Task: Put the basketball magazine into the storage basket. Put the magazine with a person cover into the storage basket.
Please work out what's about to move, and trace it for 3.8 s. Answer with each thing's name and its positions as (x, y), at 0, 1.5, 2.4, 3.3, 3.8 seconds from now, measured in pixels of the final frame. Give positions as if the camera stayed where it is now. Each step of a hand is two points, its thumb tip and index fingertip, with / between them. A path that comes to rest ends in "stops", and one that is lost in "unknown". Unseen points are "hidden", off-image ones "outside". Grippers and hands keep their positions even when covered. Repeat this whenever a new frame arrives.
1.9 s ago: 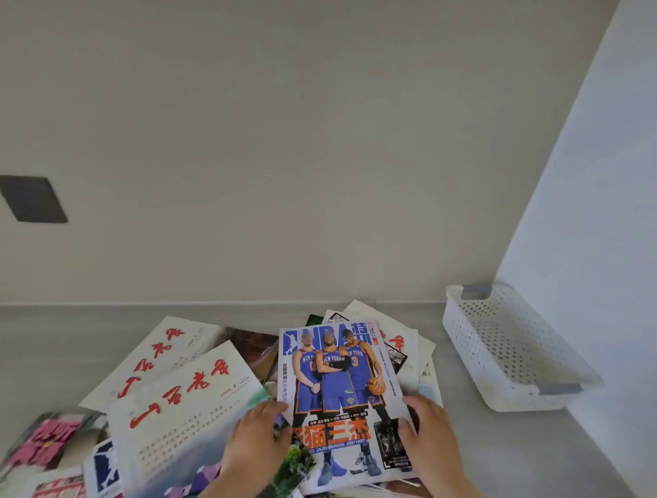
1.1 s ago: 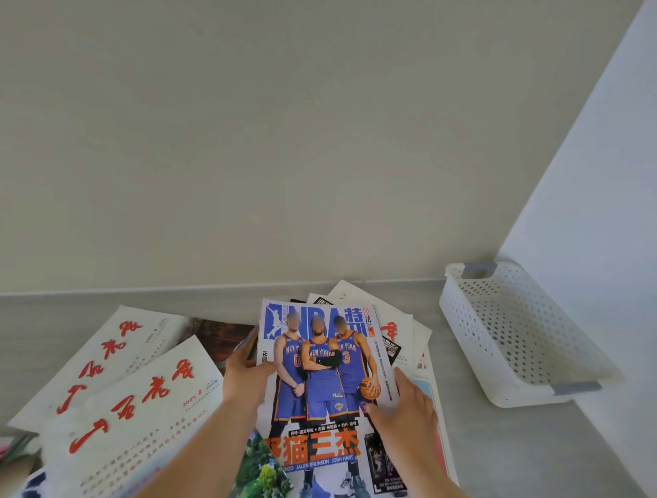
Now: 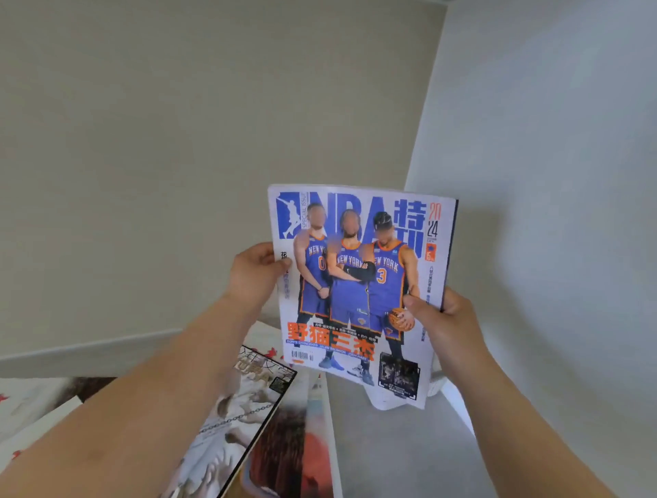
blue and white NBA basketball magazine: (356, 291) (441, 290) (468, 272) stops
magazine with a woman on the cover: (228, 426) (228, 426) (228, 426) (219, 425) (220, 411)
left hand: (283, 262)/(287, 247) (438, 290)/(420, 263) (361, 334)/(364, 329) (189, 429)/(165, 389) (174, 391)/(173, 394)
right hand: (402, 299)/(398, 288) (447, 342)/(443, 328) (462, 364)/(462, 346) (236, 471)/(261, 418) (244, 462)/(265, 413)

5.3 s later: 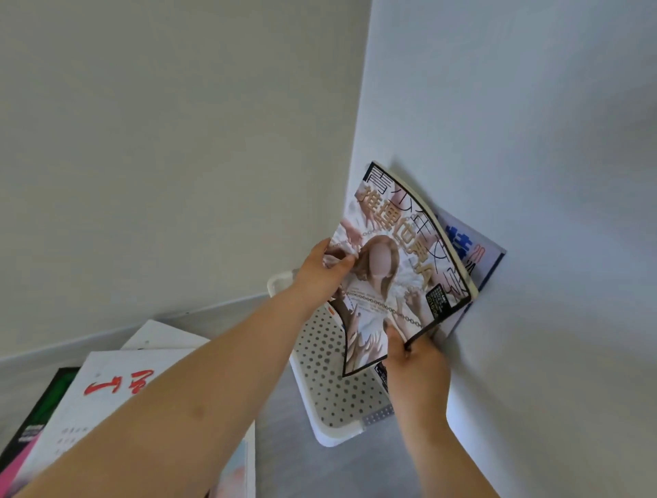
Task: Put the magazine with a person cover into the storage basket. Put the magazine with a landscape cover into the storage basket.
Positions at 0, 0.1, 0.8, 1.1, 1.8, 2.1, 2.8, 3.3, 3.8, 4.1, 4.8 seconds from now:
magazine with a woman on the cover: (390, 269) (391, 273) (381, 285) (384, 282) (384, 297) (384, 297) (384, 297) (384, 297) (384, 297) hidden hidden
white magazine with brown landscape cover: (108, 411) (108, 411) (108, 411) (108, 411) (108, 411) (108, 411) outside (109, 457) (203, 333) (340, 243) (374, 285)
left hand: (352, 251)/(338, 241) (350, 257)/(340, 245) (385, 305)/(358, 269) (394, 298)/(364, 266) (267, 343)/(281, 331) outside outside outside (33, 376)/(30, 347) (191, 243)/(205, 239) (304, 271)/(309, 270)
right hand: (391, 325)/(389, 325) (391, 331)/(389, 332) (391, 327)/(394, 322) (402, 330)/(400, 324) (353, 416)/(358, 372) outside/(188, 469) outside/(175, 490) outside/(226, 460) (266, 431)/(255, 416) (379, 346)/(380, 333) (386, 354)/(387, 349)

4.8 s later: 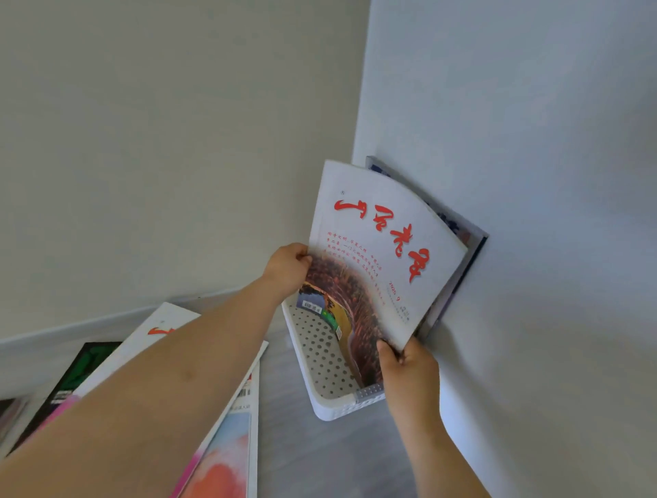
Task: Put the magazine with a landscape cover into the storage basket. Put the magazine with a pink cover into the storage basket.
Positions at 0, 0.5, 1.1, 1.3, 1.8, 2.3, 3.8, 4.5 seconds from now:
white magazine with brown landscape cover: (372, 272) (394, 269) (401, 269) (395, 272) stops
white magazine with pink cover: (133, 359) (133, 359) (133, 359) (133, 359) (133, 359) (86, 456) (351, 205) (368, 272)
left hand: (306, 258)/(311, 257) (355, 259)/(344, 233) (341, 269)/(335, 253) (258, 312)/(268, 303) outside outside/(15, 458) (247, 231)/(253, 219) (319, 267)/(315, 250)
right hand: (380, 336)/(382, 332) (396, 339)/(396, 341) (413, 361)/(423, 355) (384, 390)/(388, 372) outside/(175, 447) outside/(171, 448) (393, 295)/(393, 286) (398, 339)/(393, 325)

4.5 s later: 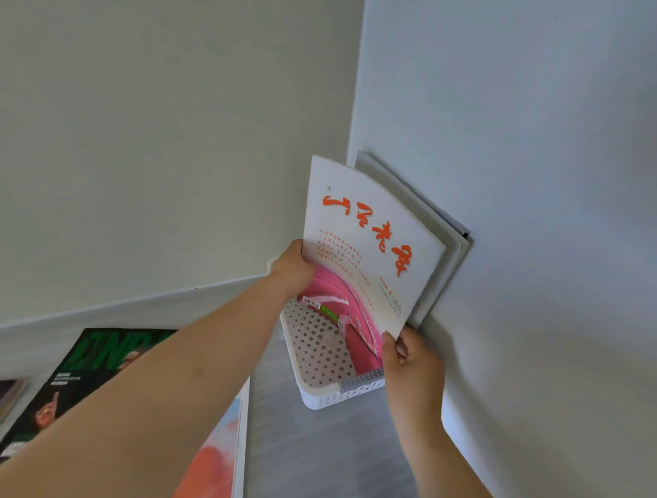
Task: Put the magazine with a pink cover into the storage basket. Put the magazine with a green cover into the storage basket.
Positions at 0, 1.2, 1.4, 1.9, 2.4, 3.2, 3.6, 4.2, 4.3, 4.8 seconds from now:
white magazine with pink cover: (359, 267) (391, 262) stops
green and black NBA Celtics magazine: (87, 385) (87, 385) (87, 385) (87, 385) (57, 465) (100, 452) (96, 459) (131, 336) (173, 289) (367, 228)
left hand: (312, 261)/(309, 244) (154, 359)/(171, 347) (24, 444)/(38, 417) outside (25, 460)/outside (29, 475)/(27, 477) (33, 480)/(28, 467) (74, 367)/(73, 346) (98, 318)/(91, 300) (262, 224)/(269, 210)
right hand: (385, 332)/(381, 318) (319, 402)/(309, 398) (211, 465)/(221, 425) outside/(120, 460) outside/(172, 432) (182, 454)/(209, 416) (171, 421)/(154, 422) (197, 366)/(182, 382) (249, 336)/(215, 346) (386, 315)/(391, 340)

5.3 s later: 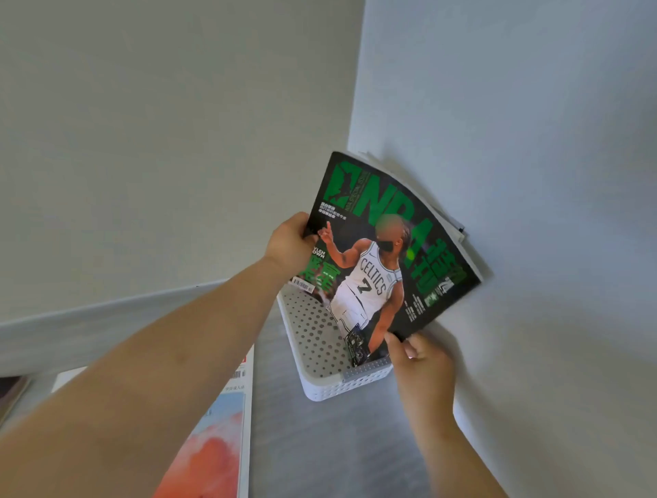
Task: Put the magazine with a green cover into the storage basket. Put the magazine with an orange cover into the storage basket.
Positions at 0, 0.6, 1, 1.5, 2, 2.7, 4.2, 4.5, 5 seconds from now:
green and black NBA Celtics magazine: (378, 257) (378, 261) (379, 258) (423, 250) stops
magazine with orange and sky-blue cover: (210, 452) (210, 452) (210, 452) (210, 452) (167, 458) (171, 440) (346, 254) (348, 259) (360, 262)
left hand: (309, 235)/(315, 226) (355, 245)/(318, 214) (362, 252)/(352, 230) (210, 327)/(218, 318) outside/(84, 455) (93, 452)/(114, 418) (300, 240)/(303, 231) (314, 249)/(304, 214) (338, 265)/(341, 239)
right hand: (386, 333)/(384, 347) (389, 328)/(387, 342) (389, 330)/(387, 343) (362, 373)/(357, 357) outside/(216, 436) outside/(223, 432) (353, 311)/(356, 301) (354, 310)/(356, 305) (369, 331)/(376, 303)

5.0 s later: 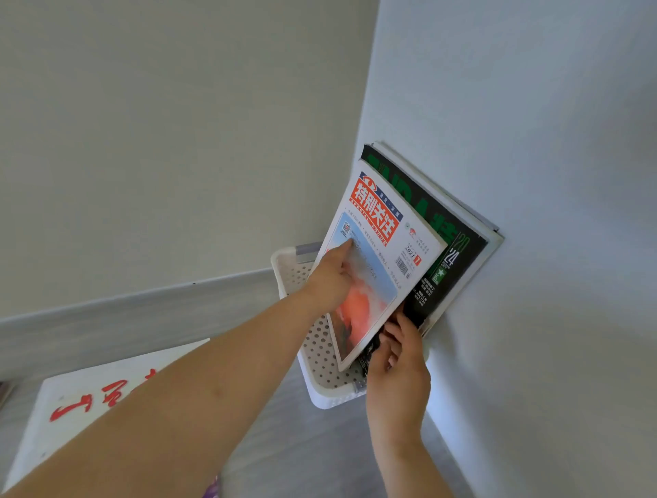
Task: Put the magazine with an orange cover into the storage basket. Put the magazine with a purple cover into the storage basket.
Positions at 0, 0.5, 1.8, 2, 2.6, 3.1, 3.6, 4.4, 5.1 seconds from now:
white magazine with purple cover: (87, 416) (87, 416) (147, 466) (159, 448) (179, 348) (362, 198) (404, 238) (386, 265) (381, 268)
left hand: (347, 265)/(350, 237) (202, 364)/(225, 350) outside/(49, 478) (25, 486)/(55, 450) (4, 385)/(35, 352) (246, 201)/(251, 190) (316, 225)/(319, 216) (345, 261)/(330, 234) (182, 370)/(197, 358)
right hand: (383, 338)/(390, 308) (301, 432)/(296, 398) outside/(175, 486) outside/(184, 493) (229, 439)/(206, 447) (382, 310)/(381, 322) (387, 334)/(392, 318) (392, 350)/(394, 344) (375, 392)/(374, 371)

